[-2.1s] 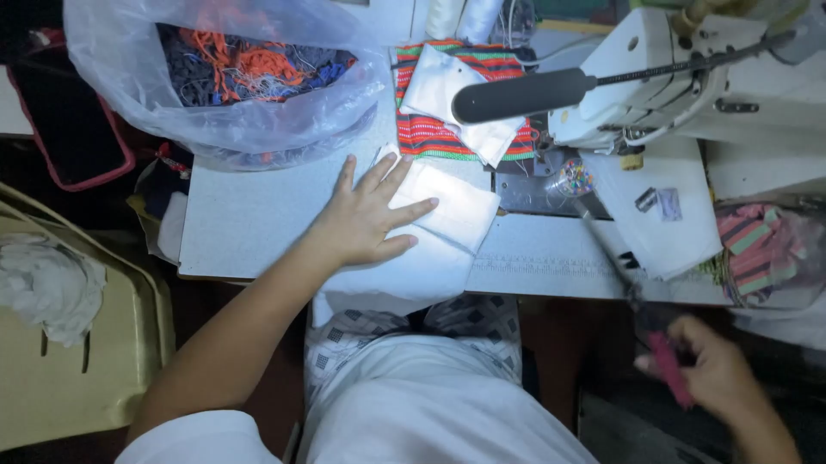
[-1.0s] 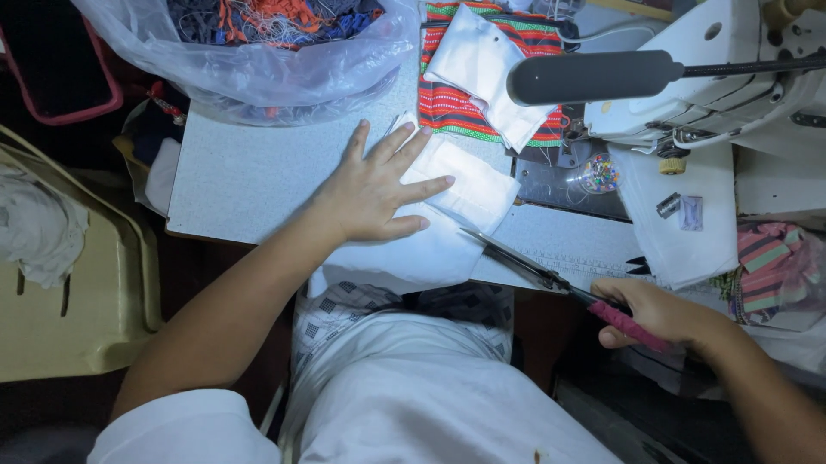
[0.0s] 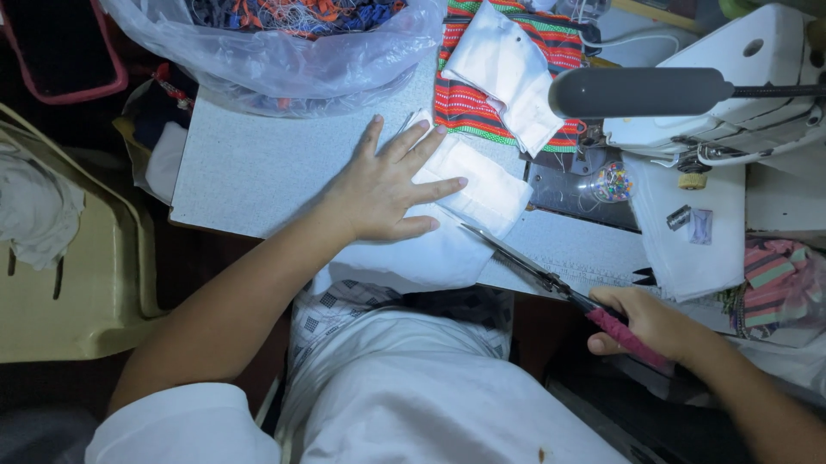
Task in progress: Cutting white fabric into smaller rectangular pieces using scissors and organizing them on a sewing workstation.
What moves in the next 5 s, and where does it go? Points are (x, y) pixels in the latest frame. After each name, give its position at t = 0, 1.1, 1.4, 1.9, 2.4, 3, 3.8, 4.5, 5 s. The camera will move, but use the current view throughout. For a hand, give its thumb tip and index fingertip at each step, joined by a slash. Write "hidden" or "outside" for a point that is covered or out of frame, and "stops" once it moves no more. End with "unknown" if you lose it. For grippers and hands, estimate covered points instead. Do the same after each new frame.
large scissors with pink-wrapped handle: (556, 284) (541, 269) (538, 267) (541, 270) (540, 271) (539, 275) stops
large folded white fabric: (417, 258) (412, 255) (411, 254) (414, 253) (411, 252) (410, 241) stops
small pinned white fabric rectangle: (480, 183) (480, 183) (477, 183) (478, 183) (475, 183) (462, 174) stops
left hand: (439, 224)/(464, 180) (437, 227)/(463, 182) (437, 227)/(463, 182) (436, 226)/(462, 182) (432, 214)/(451, 152) (385, 187)/(410, 166) (405, 185)/(410, 168) (401, 176)/(388, 174) (399, 203)/(410, 157)
right hand: (584, 344)/(616, 327) (573, 323)/(597, 312) (570, 320)/(594, 309) (565, 328)/(593, 319) (561, 329)/(601, 316) (559, 331)/(593, 320) (552, 337)/(589, 317) (547, 337)/(585, 322) (561, 332)/(590, 321)

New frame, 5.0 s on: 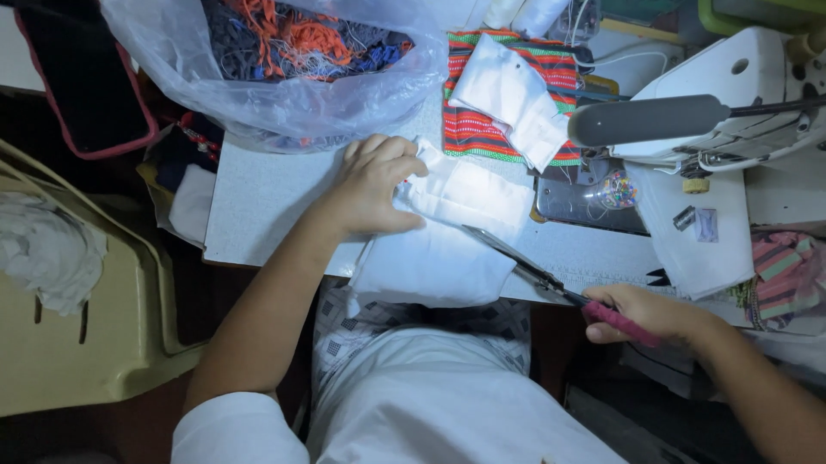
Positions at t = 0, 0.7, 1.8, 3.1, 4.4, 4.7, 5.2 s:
large scissors with pink-wrapped handle: (550, 284) (539, 268) (543, 271) (528, 262) (515, 253) (509, 251) (505, 253)
left hand: (417, 225)/(423, 180) (413, 243)/(421, 178) (407, 249)/(424, 177) stops
right hand: (581, 336)/(608, 324) (578, 323)/(602, 304) (574, 323)/(613, 306) (558, 315)/(598, 290) (551, 305)/(580, 280) (542, 299)/(571, 280) (533, 304)/(570, 281)

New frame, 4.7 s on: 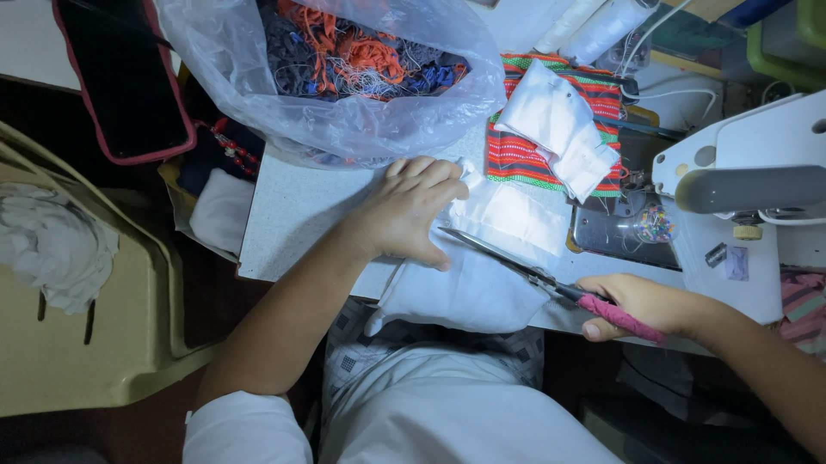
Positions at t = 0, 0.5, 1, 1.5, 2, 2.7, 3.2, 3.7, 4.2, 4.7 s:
large scissors with pink-wrapped handle: (543, 280) (539, 282) (538, 284) (524, 276) (521, 275) (502, 267) (500, 266) (561, 317) (729, 298) (719, 276)
left hand: (442, 274)/(461, 204) (441, 270)/(461, 203) (421, 247)/(465, 200) (425, 250)/(463, 200) (431, 249)/(463, 198) (435, 260)/(460, 204) (435, 262)/(457, 204) (434, 273)/(463, 204) (427, 271)/(453, 200) (445, 269)/(458, 176)
right hand: (579, 332)/(607, 313) (568, 336)/(606, 315) (565, 338)/(605, 321) (554, 324)/(580, 311) (548, 330)/(572, 320) (526, 314)/(549, 305) (522, 323)/(555, 311) (582, 378)/(625, 369) (705, 334)/(749, 346) (686, 311)/(720, 302)

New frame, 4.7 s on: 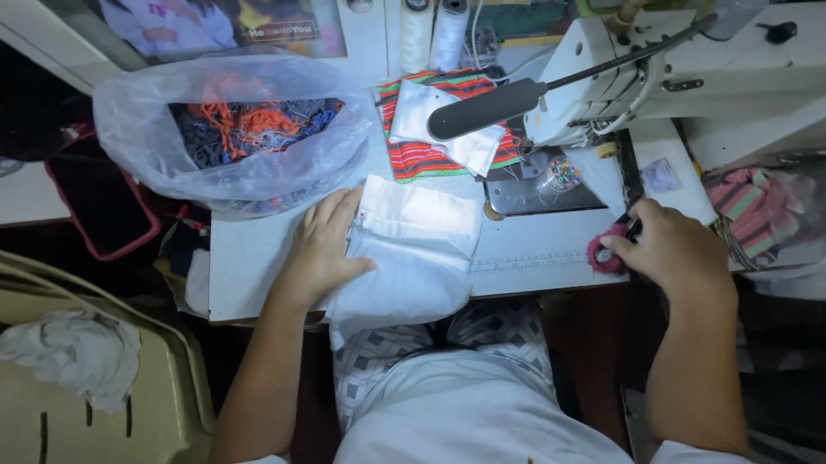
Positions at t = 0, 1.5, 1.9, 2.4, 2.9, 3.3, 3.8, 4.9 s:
large folded white fabric: (398, 284) (425, 244) (402, 245) (405, 257) (402, 252) (388, 278) (395, 279) (388, 277)
small pinned white fabric rectangle: (421, 218) (440, 128) (434, 128) (438, 122) (431, 131) (442, 134) stops
small pinned white fabric rectangle: (478, 151) hidden hidden hidden (431, 80) (424, 201) (421, 216) (421, 203)
left hand: (373, 266)/(358, 187) (392, 184)/(386, 175) (377, 187)/(363, 168) (365, 194)/(356, 189) (357, 194)/(352, 187) (356, 191)/(367, 183) (367, 205)/(364, 204) (373, 190)/(371, 176)
right hand: (604, 240)/(638, 223) (465, 111)/(457, 96) (476, 134)/(469, 104) (442, 178)/(438, 157) (430, 99)/(430, 92) (378, 224)/(373, 210) (469, 230)/(485, 214) (394, 249)/(383, 204)

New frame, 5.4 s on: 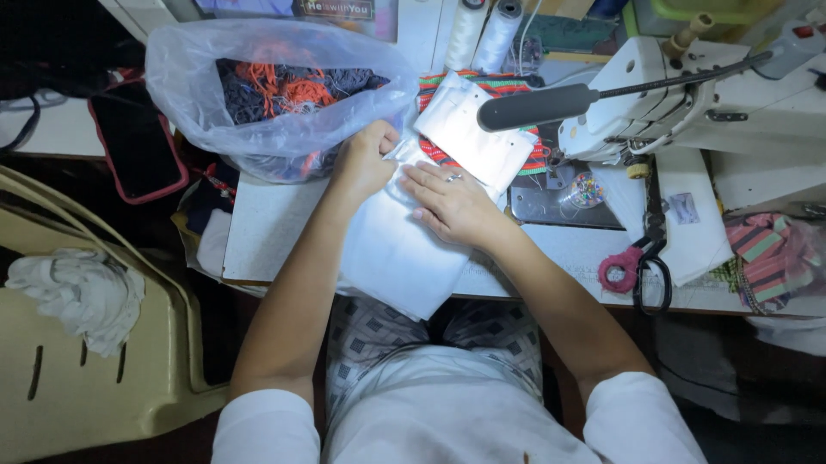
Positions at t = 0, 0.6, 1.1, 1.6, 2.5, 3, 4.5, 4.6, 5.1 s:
large scissors with pink-wrapped handle: (654, 222) (654, 222) (654, 222) (654, 222) (654, 222) (654, 222) (654, 238) (658, 239) (660, 233)
large folded white fabric: (400, 255) (386, 258) (381, 260) (381, 260) (381, 260) (381, 260) (363, 243) stops
left hand: (392, 163)/(395, 141) (385, 158)/(396, 134) (357, 196)/(355, 191) (355, 179)/(352, 191) (380, 223)/(377, 196) (355, 189)/(366, 175) (425, 228)/(433, 230) (423, 230)/(430, 230) (463, 239)/(462, 199)
right hand: (411, 211)/(398, 181) (397, 224)/(394, 183) (401, 231)/(397, 189) (393, 223)/(386, 180) (400, 196)/(397, 160) (393, 198)/(398, 159) (637, 287)/(656, 276) (639, 286)/(657, 286) (652, 286)/(671, 289)

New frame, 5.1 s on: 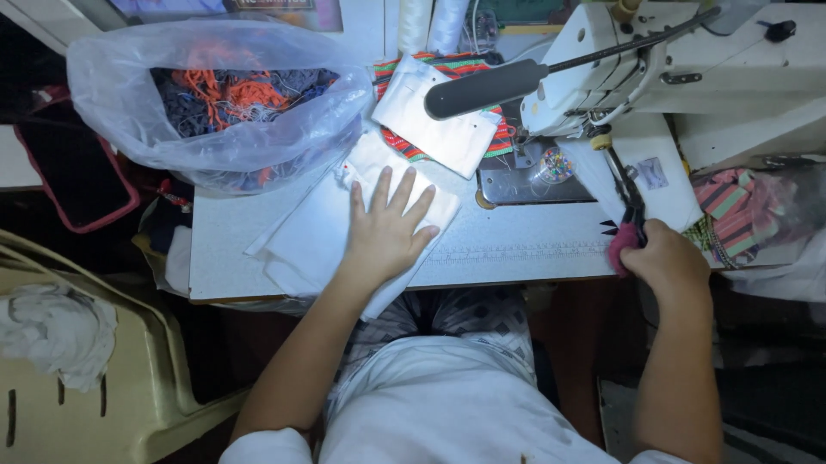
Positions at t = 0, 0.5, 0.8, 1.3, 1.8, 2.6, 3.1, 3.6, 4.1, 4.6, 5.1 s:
large scissors with pink-wrapped handle: (631, 200) (629, 294) (531, 327) (507, 300) (489, 290) (486, 289) (482, 288) (461, 275) (463, 278) (449, 265) (446, 259)
left hand: (436, 229)/(430, 188) (384, 241)/(343, 206) (406, 252)/(342, 203) (411, 256)/(342, 201) stops
right hand: (628, 254)/(646, 254) (623, 364)/(638, 354) (562, 389)/(595, 376) (539, 355)/(562, 342) (516, 339)/(543, 327) (503, 342)/(541, 327) (502, 342)/(535, 329) (480, 320)/(508, 315) (478, 331)/(507, 324) (466, 314)/(495, 307) (463, 305)/(491, 304)

